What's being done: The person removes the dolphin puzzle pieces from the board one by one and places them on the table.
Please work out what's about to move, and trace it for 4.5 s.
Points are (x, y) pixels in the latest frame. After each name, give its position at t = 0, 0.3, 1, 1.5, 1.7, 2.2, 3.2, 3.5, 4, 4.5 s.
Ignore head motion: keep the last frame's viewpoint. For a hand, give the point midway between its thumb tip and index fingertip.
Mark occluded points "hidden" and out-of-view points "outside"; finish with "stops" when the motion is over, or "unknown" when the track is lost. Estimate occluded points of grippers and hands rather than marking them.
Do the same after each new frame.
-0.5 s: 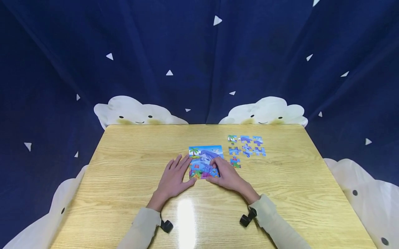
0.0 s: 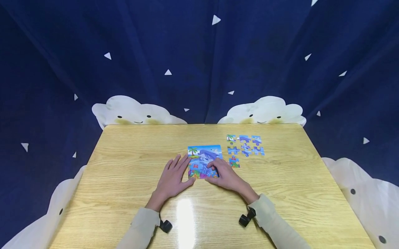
blue puzzle piece with magenta coral: (206, 174) (208, 174) (211, 174) (226, 169) (234, 165) (247, 163) (248, 163) (249, 163) (248, 163) hidden
right hand: (208, 173) (209, 175) (213, 174) (229, 169) (236, 166) (249, 163) (251, 164) (251, 164) (251, 163) (236, 168)

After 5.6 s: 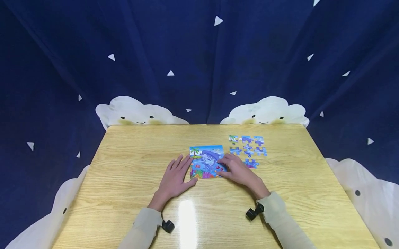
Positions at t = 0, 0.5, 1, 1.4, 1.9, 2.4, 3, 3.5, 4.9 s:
blue corner puzzle piece with red fish: (219, 171) (218, 171) (218, 174) (217, 175) (217, 173) (221, 171) (238, 166) (252, 165) (265, 164)
right hand: (218, 168) (219, 169) (217, 175) (216, 176) (219, 175) (226, 172) (242, 168) (255, 166) (269, 165)

